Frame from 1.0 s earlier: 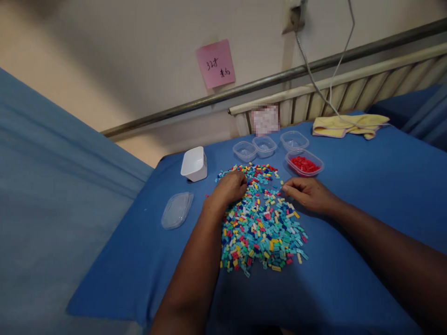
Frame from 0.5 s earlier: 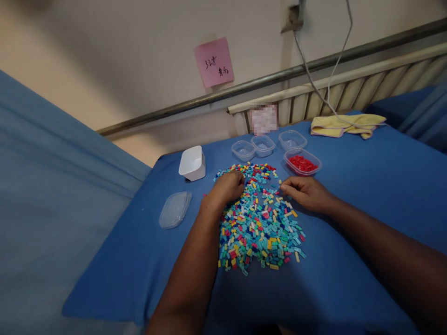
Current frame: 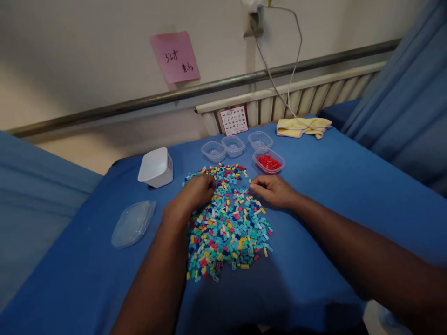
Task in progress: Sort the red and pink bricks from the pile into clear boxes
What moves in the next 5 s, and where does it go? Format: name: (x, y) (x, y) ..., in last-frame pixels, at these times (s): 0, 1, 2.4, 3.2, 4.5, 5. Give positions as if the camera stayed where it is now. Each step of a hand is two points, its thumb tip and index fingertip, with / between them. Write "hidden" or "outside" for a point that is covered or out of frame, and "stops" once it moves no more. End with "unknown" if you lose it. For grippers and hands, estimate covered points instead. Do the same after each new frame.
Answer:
left hand: (210, 191)/(213, 192) (229, 180)/(230, 176) (223, 183)/(226, 184) (225, 183)/(224, 187) (238, 180)/(238, 180) (227, 182)/(228, 184)

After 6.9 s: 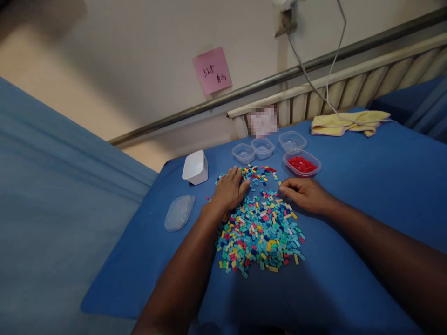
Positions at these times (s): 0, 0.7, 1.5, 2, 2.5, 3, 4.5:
left hand: (248, 182)/(241, 170) (243, 187)/(234, 177) (239, 186)/(229, 175) (269, 187)/(256, 174) (233, 188)/(236, 185) (220, 197)/(222, 203) (230, 190)/(234, 190)

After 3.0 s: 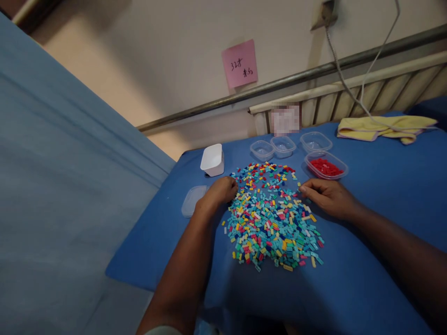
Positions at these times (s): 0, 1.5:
left hand: (234, 189)/(236, 195) (245, 183)/(248, 184)

